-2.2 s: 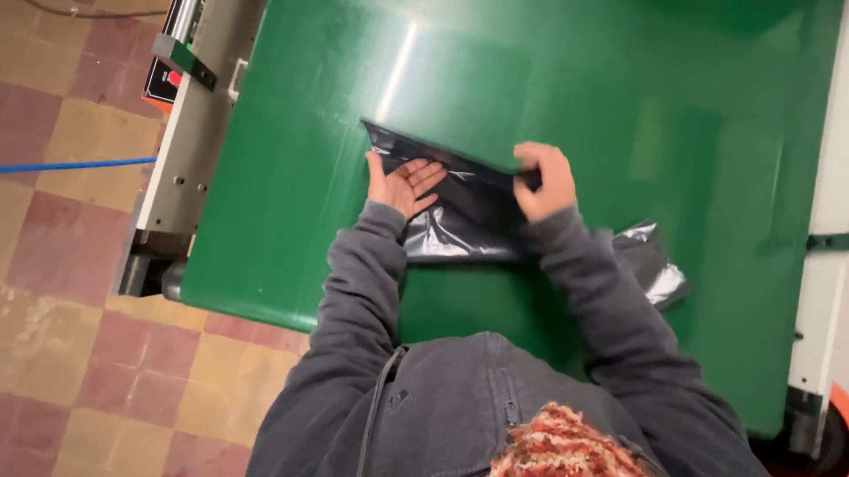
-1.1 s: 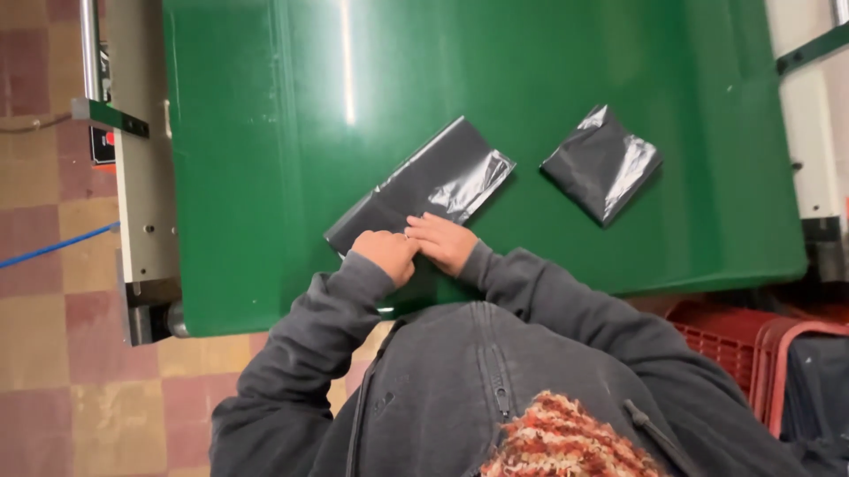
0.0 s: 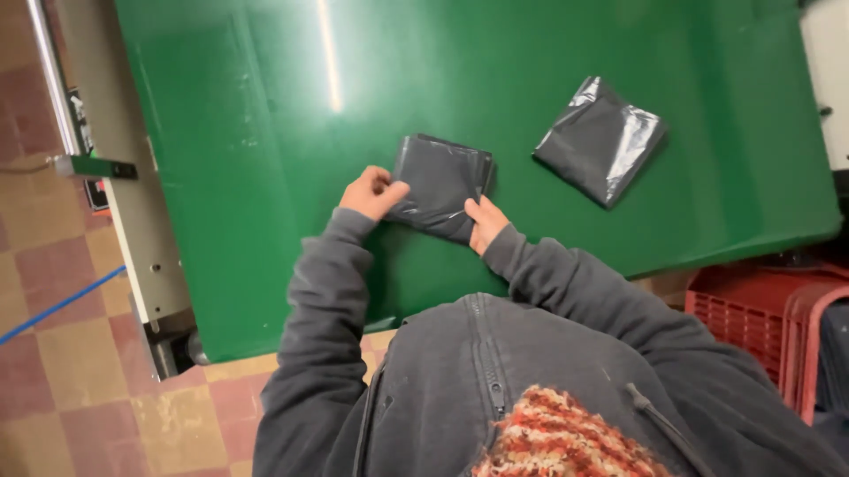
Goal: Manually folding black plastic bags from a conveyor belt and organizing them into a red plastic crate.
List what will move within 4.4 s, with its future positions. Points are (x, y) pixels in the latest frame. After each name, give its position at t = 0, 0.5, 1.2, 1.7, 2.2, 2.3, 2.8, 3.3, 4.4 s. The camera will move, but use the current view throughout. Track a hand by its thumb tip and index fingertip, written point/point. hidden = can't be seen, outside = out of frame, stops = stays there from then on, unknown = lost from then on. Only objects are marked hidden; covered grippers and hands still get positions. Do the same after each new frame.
black plastic bag: (440, 186) (580, 97) (669, 160) outside outside hidden hidden hidden hidden
black plastic bag: hidden hidden hidden outside (572, 27) (562, 25) (520, 20) (523, 52) (505, 41)
left hand: (405, 183)/(391, 182) (546, 92)/(524, 79) (648, 153)/(675, 112) (548, 152)/(546, 125) (534, 189)/(532, 154) (534, 189)/(531, 148) (541, 192)/(522, 151) (469, 166)/(476, 152) (378, 29)/(434, 26)
right hand: (461, 203)/(451, 193) (593, 100)/(629, 66) (687, 182)/(707, 139) outside outside (798, 133)/outside (623, 108)/(659, 87) (695, 116)/(688, 106) (584, 21)/(578, 13)

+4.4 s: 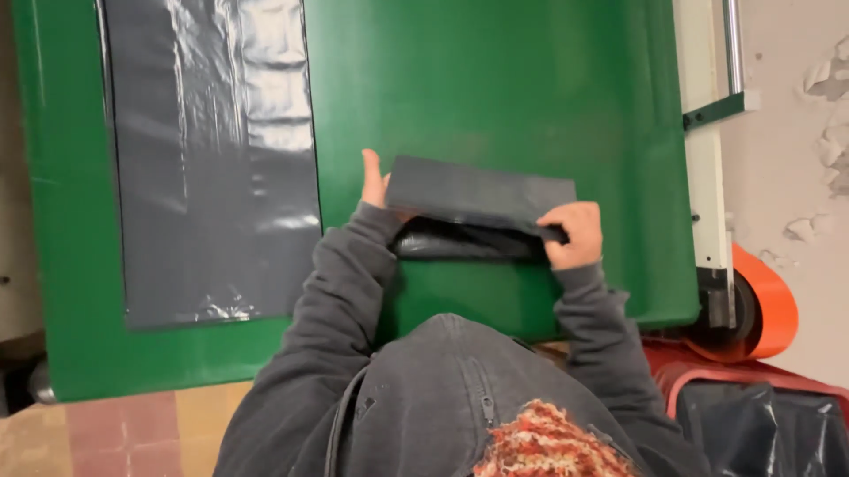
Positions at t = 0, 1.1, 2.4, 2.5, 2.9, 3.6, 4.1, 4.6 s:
black plastic bag: (480, 205) (514, 239) (512, 231) stops
black plastic bag: (215, 152) (215, 152) (305, 181) (315, 172) (334, 139) (328, 169) (340, 203) (383, 235)
left hand: (364, 151)/(420, 156) (497, 217)/(475, 210) (242, 356)/(238, 338) (229, 338)/(233, 321) (180, 96)/(174, 93) (151, 154)/(228, 144) (257, 278)/(253, 264) (329, 229)/(326, 252)
right hand: (551, 223)/(548, 218) (531, 260)/(521, 247) (396, 292)/(389, 285) (422, 266)/(413, 257) (341, 46)/(342, 30) (371, 163)/(360, 154) (331, 261)/(313, 235) (393, 274)/(388, 255)

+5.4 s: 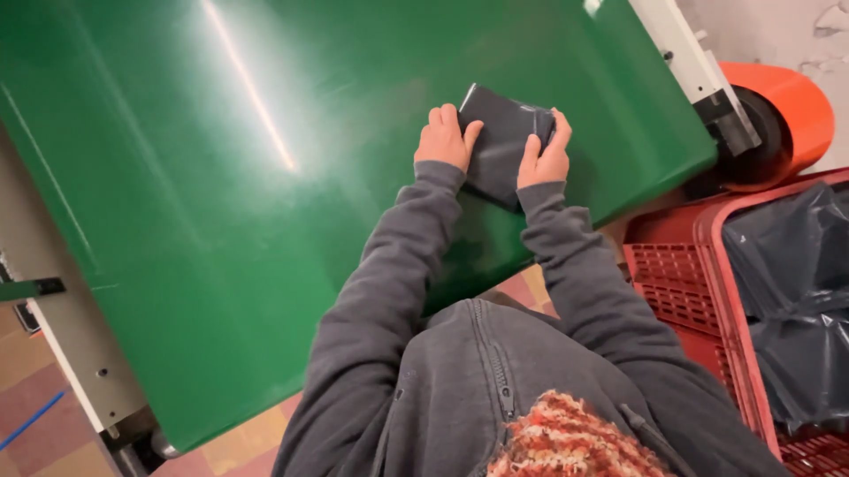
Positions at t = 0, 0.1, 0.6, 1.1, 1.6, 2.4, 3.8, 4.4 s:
black plastic bag: (501, 143) (502, 143) (528, 168) outside (777, 369) hidden hidden hidden
black plastic bag: hidden hidden hidden hidden hidden (462, 26) (529, 127) (536, 151)
left hand: (480, 123)/(452, 115) (484, 122)/(454, 115) (520, 165)/(507, 148) (772, 322)/(828, 291) (644, 304)/(651, 281) (563, 294)/(555, 276) (531, 266)/(526, 257) (448, 109)/(438, 112)
right hand: (536, 133)/(559, 107) (534, 134)/(556, 109) (554, 166)/(582, 108) outside (813, 390)/(817, 396) outside (637, 157)/(662, 118) (622, 37)/(585, 65)

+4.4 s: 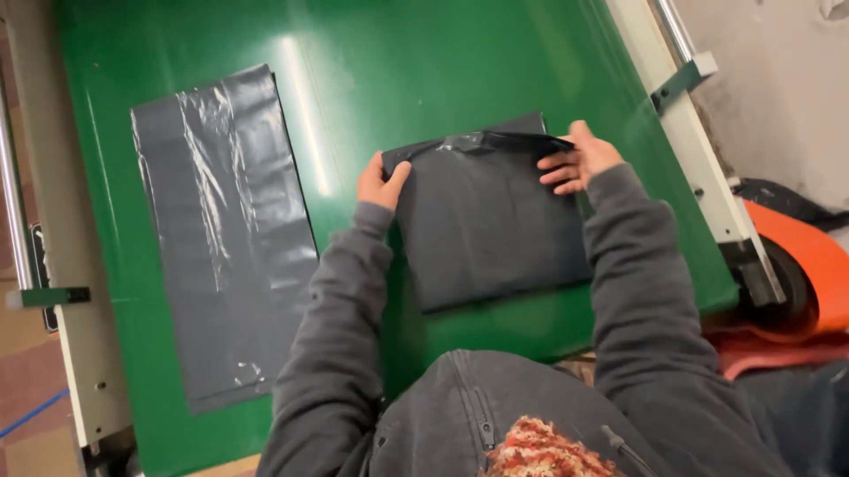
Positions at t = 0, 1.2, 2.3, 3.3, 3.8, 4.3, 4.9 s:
black plastic bag: (488, 215) (511, 249) (526, 252) (468, 295) stops
black plastic bag: (225, 236) (225, 236) (225, 236) (237, 236) (268, 265) (310, 231) (311, 242)
left hand: (408, 167)/(401, 168) (412, 236)/(426, 224) (502, 229)/(482, 228) (324, 355)/(283, 330) (264, 426)/(257, 405) (199, 223)/(192, 218) (249, 241)/(288, 237)
right hand: (575, 121)/(546, 141) (581, 271)/(569, 260) (563, 264)/(574, 260) (316, 306)/(306, 287) (364, 354)/(348, 353) (315, 165)/(317, 152) (317, 189)/(311, 179)

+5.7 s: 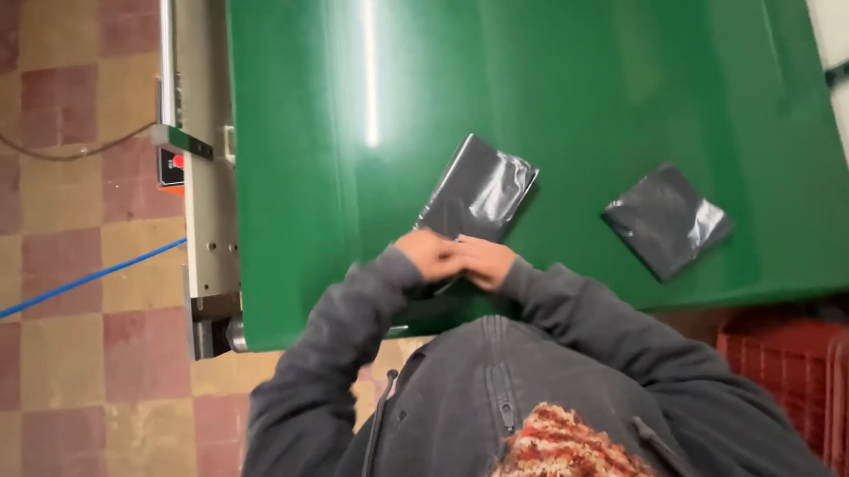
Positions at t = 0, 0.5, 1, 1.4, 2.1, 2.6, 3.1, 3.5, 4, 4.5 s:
black plastic bag: (475, 199) (496, 200) (682, 194) (668, 204) outside outside outside hidden hidden hidden
black plastic bag: hidden hidden hidden hidden hidden hidden outside outside (593, 65) (625, 84)
left hand: (459, 264)/(462, 255) (478, 186)/(451, 181) (656, 170)/(629, 159) (659, 185)/(637, 164) outside outside outside (630, 270)/(644, 238) (601, 240)/(590, 185) (593, 218)/(594, 205)
right hand: (464, 272)/(442, 258) (518, 215)/(510, 209) (715, 184)/(768, 164) (696, 206)/(745, 182) outside outside outside (707, 205)/(720, 192) (676, 158)/(718, 136) (779, 134)/(805, 108)

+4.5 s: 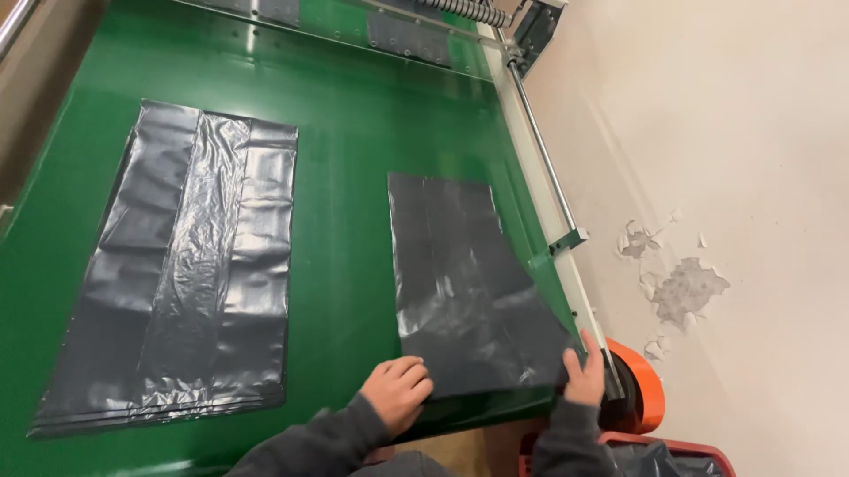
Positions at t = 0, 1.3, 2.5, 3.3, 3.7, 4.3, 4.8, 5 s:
black plastic bag: (471, 291) (403, 265) (422, 292) (403, 314) (406, 338) stops
black plastic bag: (186, 265) (186, 265) (186, 265) (186, 265) (104, 239) (156, 253) (243, 256) (236, 269)
left hand: (421, 398)/(424, 385) (412, 256)/(411, 257) (413, 342)/(401, 340) (367, 308)/(356, 284) (182, 422)/(155, 358) (86, 447)/(89, 415) (134, 200)/(128, 186) (145, 205)/(137, 194)
right hand: (567, 351)/(583, 335) (463, 237)/(467, 229) (404, 358)/(392, 340) (450, 336)/(454, 333) (237, 339)/(219, 324) (250, 378)/(245, 369) (312, 209)/(319, 194) (292, 209)/(299, 182)

